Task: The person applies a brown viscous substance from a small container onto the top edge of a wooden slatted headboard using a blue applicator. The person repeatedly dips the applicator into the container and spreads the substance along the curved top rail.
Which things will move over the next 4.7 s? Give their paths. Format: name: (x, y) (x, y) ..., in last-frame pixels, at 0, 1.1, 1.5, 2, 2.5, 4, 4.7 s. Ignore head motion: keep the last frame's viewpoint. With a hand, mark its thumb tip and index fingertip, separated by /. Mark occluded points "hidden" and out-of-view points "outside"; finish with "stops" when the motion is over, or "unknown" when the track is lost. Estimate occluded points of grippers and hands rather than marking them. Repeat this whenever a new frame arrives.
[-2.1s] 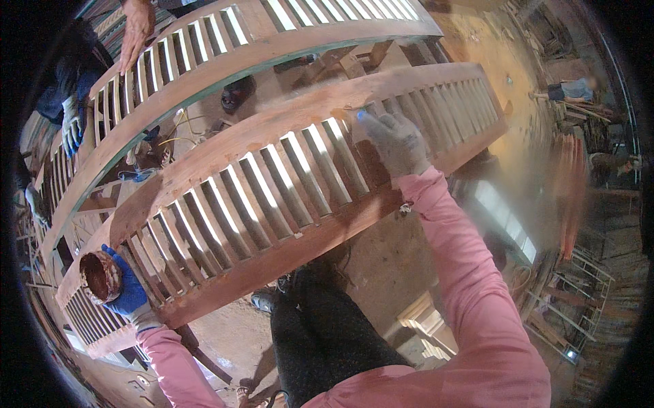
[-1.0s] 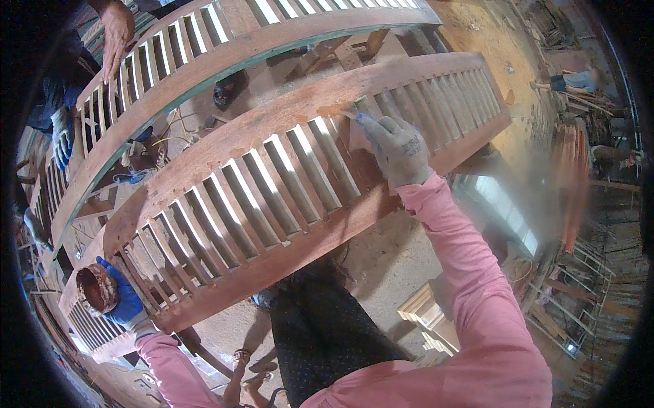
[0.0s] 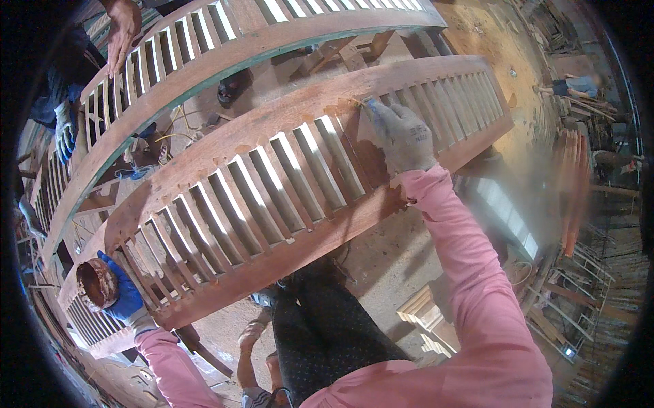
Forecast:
small putty scraper applicator: (361, 101) (385, 95) (380, 103) (387, 95) (389, 95) (383, 97) (395, 153)
right hand: (379, 123)/(372, 103) (396, 111)/(393, 96) (390, 127)/(387, 108) (397, 121)/(392, 99) (401, 113)/(396, 97) (399, 117)/(393, 99) (419, 170)/(411, 151)

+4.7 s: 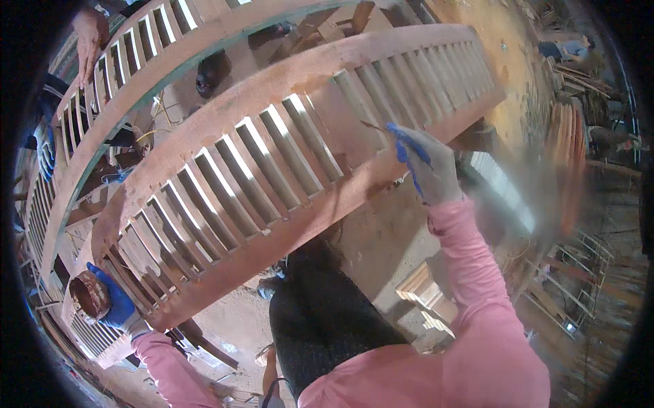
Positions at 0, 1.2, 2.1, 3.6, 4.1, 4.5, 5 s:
small round container of brown filler: (89, 296) (87, 286) (87, 284) (190, 326) (192, 317) (151, 305) (120, 303)
small putty scraper applicator: (376, 126) (354, 183) (373, 166) (336, 189) (349, 191) (331, 207) (319, 195)
left hand: (89, 288)/(82, 276) (84, 277)/(76, 263) (84, 278)/(78, 264) (204, 321)/(188, 293) (208, 315)/(185, 295) (147, 316)/(142, 285) (120, 311)/(114, 284)
right hand: (404, 144)/(393, 123) (379, 212)/(365, 192) (393, 198)/(382, 172) (361, 217)/(344, 194) (367, 214)/(356, 191) (354, 227)/(348, 203) (344, 223)/(327, 205)

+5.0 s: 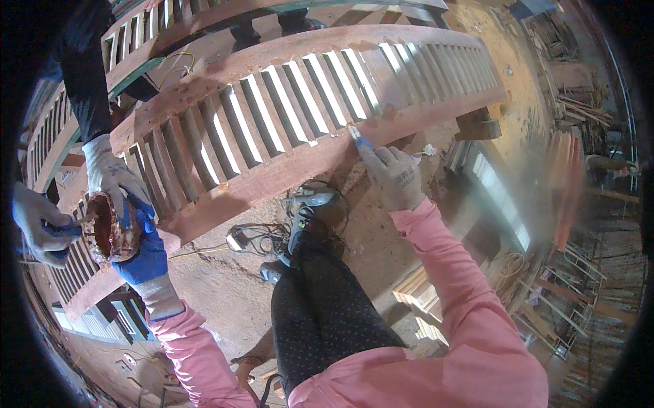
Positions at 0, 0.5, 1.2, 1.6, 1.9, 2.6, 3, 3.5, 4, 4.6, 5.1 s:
small round container of brown filler: (110, 228) (116, 238) (118, 234) (116, 235) (114, 236) (116, 232) (119, 233) (123, 230) stops
small putty scraper applicator: (355, 134) (357, 141) (355, 139) (337, 139) (348, 141) (341, 148) (346, 137) (320, 147) (318, 149) (330, 146) (323, 143)
left hand: (108, 236)/(111, 206) (123, 237)/(118, 213) (112, 243)/(113, 217) (112, 245)/(112, 217) (112, 245)/(113, 217) (109, 245)/(116, 205) (110, 248)/(115, 207) (111, 247)/(117, 206) (111, 245)/(117, 204) stops
right hand: (372, 165)/(362, 141) (378, 167)/(367, 142) (374, 162)/(364, 140) (359, 170)/(345, 149) (366, 169)/(356, 147) (363, 172)/(352, 151) (364, 165)/(355, 142) (343, 172)/(331, 158) (342, 173)/(327, 156) (351, 174)/(338, 155) (345, 173)/(333, 149)

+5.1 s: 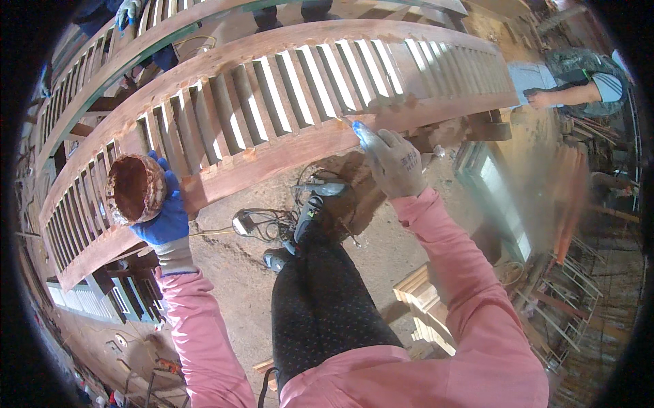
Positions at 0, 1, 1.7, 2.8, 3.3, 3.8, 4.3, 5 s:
small putty scraper applicator: (349, 121) (325, 132) (332, 132) (325, 132) (322, 128) (329, 137) (303, 144) (304, 139)
right hand: (368, 153)/(359, 128) (350, 162)/(335, 142) (356, 131)/(348, 132) (348, 158)/(337, 137) (346, 156)/(334, 136) (350, 163)/(337, 140) (330, 164)/(311, 148) (332, 160)/(316, 144)

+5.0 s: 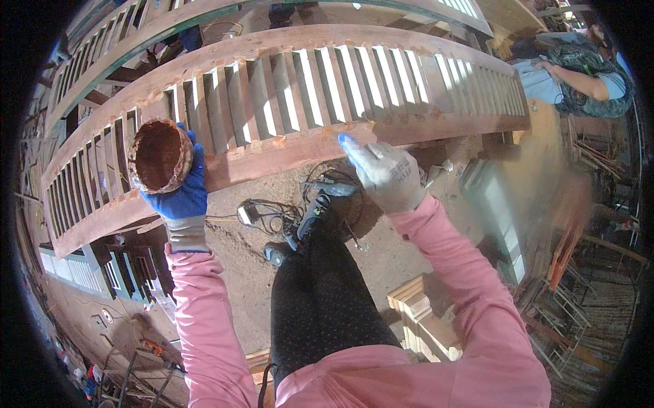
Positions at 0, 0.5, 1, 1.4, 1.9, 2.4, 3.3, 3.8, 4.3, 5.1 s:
small round container of brown filler: (160, 156) (190, 148) (201, 149) (202, 146) (191, 148) (185, 151) (176, 154) (187, 162) (158, 222) (163, 346)
small putty scraper applicator: (336, 135) (265, 133) (204, 160) (216, 146) (316, 130) (317, 129) (295, 136) (334, 173) (521, 182) (499, 273)
left hand: (135, 174)/(154, 135) (148, 164)/(173, 135) (154, 169)/(181, 133) (208, 169)/(163, 143) (149, 172)/(166, 144) (145, 168)/(165, 138) (146, 168)/(164, 140) (161, 170)/(176, 140) (161, 223)/(146, 191) (154, 337)/(155, 310)
right hand: (360, 159)/(348, 141) (296, 157)/(281, 126) (214, 151)/(217, 143) (244, 114)/(236, 121) (339, 136)/(335, 122) (343, 150)/(325, 131) (326, 163)/(306, 138) (357, 191)/(351, 172) (520, 201)/(511, 183) (502, 291)/(500, 275)

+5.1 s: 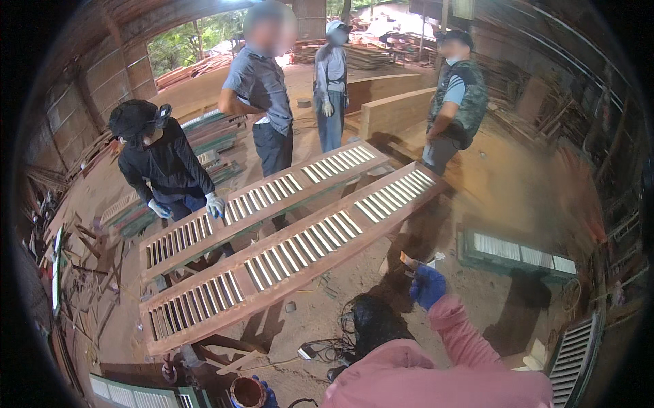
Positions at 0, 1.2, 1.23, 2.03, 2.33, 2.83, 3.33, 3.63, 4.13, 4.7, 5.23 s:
small round container of brown filler: (247, 393) (355, 312) (359, 310) (410, 314) (403, 317) (398, 320) (396, 324) (395, 319) (394, 322) (379, 313) (317, 286)
small putty scraper applicator: (409, 261) (434, 191) (437, 189) (380, 216) (380, 220) (353, 238) (347, 247) (346, 245) (350, 248) (354, 240) (352, 242)
left hand: (242, 380)/(245, 369) (364, 306)/(348, 302) (372, 302)/(354, 299) (397, 324)/(393, 312) (386, 329)/(387, 311) (381, 334)/(381, 316) (380, 338)/(380, 318) (376, 334)/(378, 315) (376, 336)/(377, 316) (366, 325)/(364, 311) (315, 287)/(307, 275)
right hand: (420, 267)/(414, 263) (443, 198)/(441, 203) (443, 195)/(442, 199) (390, 213)/(387, 216) (387, 216)/(384, 219) (361, 234)/(357, 234) (361, 247)/(351, 245) (360, 245)/(350, 243) (363, 246)/(354, 244) (366, 240)/(358, 236) (365, 240)/(357, 239)

